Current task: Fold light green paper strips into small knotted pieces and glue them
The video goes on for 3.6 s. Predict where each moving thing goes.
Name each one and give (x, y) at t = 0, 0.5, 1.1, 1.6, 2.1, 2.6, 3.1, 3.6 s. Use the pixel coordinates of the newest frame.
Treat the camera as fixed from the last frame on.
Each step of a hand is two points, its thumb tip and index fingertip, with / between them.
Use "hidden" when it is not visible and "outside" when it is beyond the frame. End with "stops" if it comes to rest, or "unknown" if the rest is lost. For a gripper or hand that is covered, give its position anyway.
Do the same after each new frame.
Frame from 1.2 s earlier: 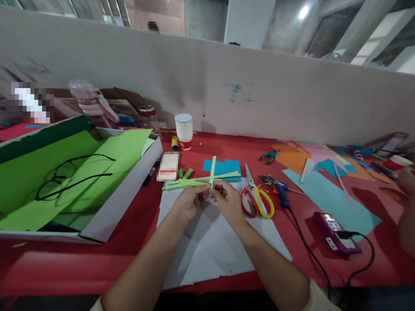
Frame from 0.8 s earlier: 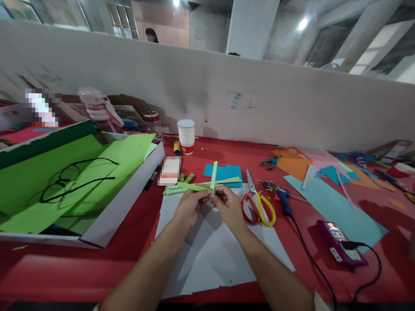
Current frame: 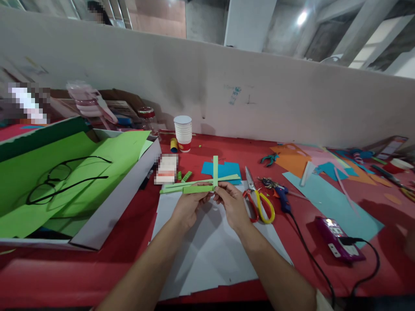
right hand: (216, 188)/(214, 187) (212, 191)/(213, 189) (213, 191)/(211, 184) (211, 191)/(209, 188) (215, 188)/(214, 192) (208, 196)/(209, 188) (211, 193)/(209, 197) (208, 195)/(209, 200)

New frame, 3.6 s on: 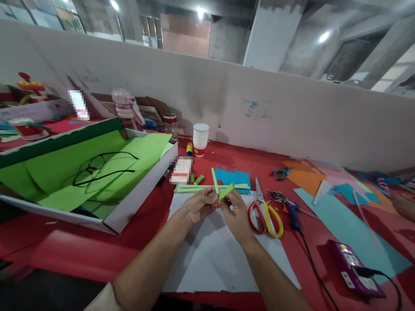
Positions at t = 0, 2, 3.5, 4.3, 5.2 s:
right hand: (219, 199)/(219, 204) (224, 193)/(220, 190) (226, 193)/(222, 192) (221, 198)/(222, 190) (225, 194)/(226, 189)

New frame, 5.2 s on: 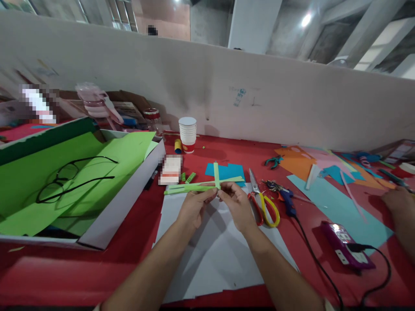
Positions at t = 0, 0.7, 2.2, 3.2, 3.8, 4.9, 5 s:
right hand: (219, 191)/(219, 186) (222, 189)/(223, 190) (219, 189)/(217, 190) (213, 198)/(211, 195) (217, 193)/(214, 190) (217, 193)/(216, 190) (217, 192)/(216, 187)

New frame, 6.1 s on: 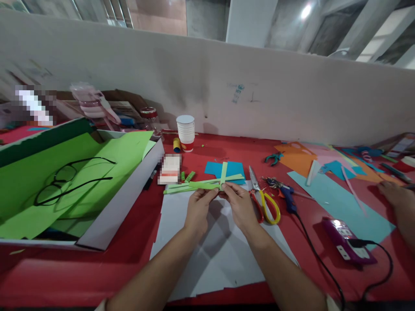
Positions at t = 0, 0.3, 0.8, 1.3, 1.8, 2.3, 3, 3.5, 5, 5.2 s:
right hand: (223, 185)/(220, 183) (222, 185)/(220, 184) (221, 186)/(218, 184) (221, 186)/(220, 185) (220, 188)/(219, 185) (217, 191)/(214, 186) (223, 186)/(220, 187) (222, 184)/(221, 190) (217, 191)/(213, 187) (216, 191)/(212, 187)

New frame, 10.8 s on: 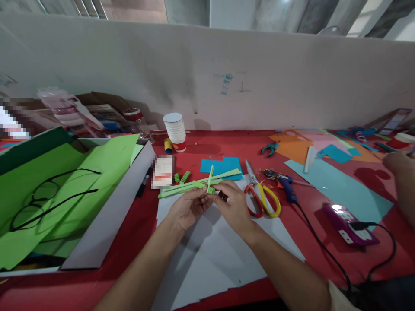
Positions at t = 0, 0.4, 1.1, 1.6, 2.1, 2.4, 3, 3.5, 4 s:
folded light green paper strip: (209, 187) (209, 188) (210, 186) (212, 186) (213, 186) (209, 188) (217, 184) (215, 186) (212, 190)
left hand: (208, 187)/(204, 188) (209, 186)/(205, 190) (211, 188)/(207, 187) (212, 188)/(211, 185) (212, 188)/(212, 184) (210, 188)/(206, 189) (213, 190)/(211, 187) (214, 190)/(213, 187) (211, 190)/(208, 186)
right hand: (211, 194)/(208, 189) (212, 193)/(209, 187) (212, 191)/(208, 187) (214, 189)/(210, 187) (214, 187)/(212, 192) (215, 185)/(211, 186) (218, 185)/(217, 187) (214, 187)/(216, 190) (213, 189)/(213, 189)

